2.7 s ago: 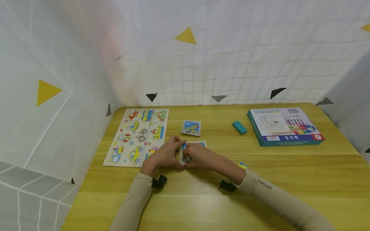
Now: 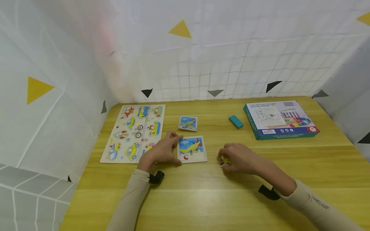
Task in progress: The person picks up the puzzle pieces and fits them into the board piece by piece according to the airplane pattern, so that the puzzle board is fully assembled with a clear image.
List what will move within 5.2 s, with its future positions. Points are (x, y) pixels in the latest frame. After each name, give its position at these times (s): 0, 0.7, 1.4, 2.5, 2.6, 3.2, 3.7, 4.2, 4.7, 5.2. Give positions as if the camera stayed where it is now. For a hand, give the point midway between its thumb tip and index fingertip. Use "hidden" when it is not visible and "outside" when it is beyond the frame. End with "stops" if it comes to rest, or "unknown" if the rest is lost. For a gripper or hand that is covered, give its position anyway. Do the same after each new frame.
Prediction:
red and yellow jigsaw piece: (225, 161) (222, 160) (218, 158) (202, 154) (200, 154) (194, 155) (191, 155) (189, 157) stops
right hand: (225, 164) (224, 164) (221, 160) (205, 157) (203, 157) (196, 158) (195, 158) stops

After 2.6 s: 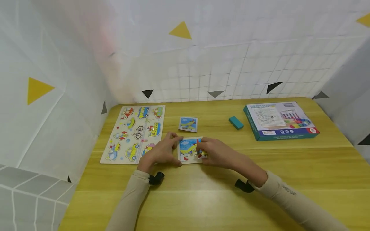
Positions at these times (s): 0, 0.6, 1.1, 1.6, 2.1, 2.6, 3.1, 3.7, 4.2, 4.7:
red and yellow jigsaw piece: (200, 155) (194, 156) (191, 156) (189, 157) stops
right hand: (203, 158) (197, 158) (195, 159) (194, 159) (194, 160) (193, 160) (196, 156) (218, 150) (230, 150) (238, 157)

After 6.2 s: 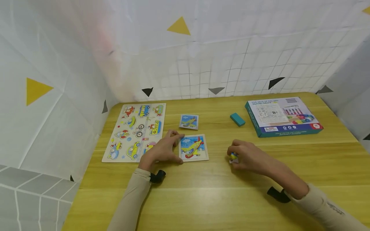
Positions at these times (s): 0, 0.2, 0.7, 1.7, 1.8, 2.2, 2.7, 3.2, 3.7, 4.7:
yellow and blue jigsaw piece: (234, 157) (230, 157) (222, 155) (207, 152) (205, 152) (202, 153) stops
right hand: (234, 161) (231, 161) (223, 159) (208, 156) (207, 156) (203, 155) stops

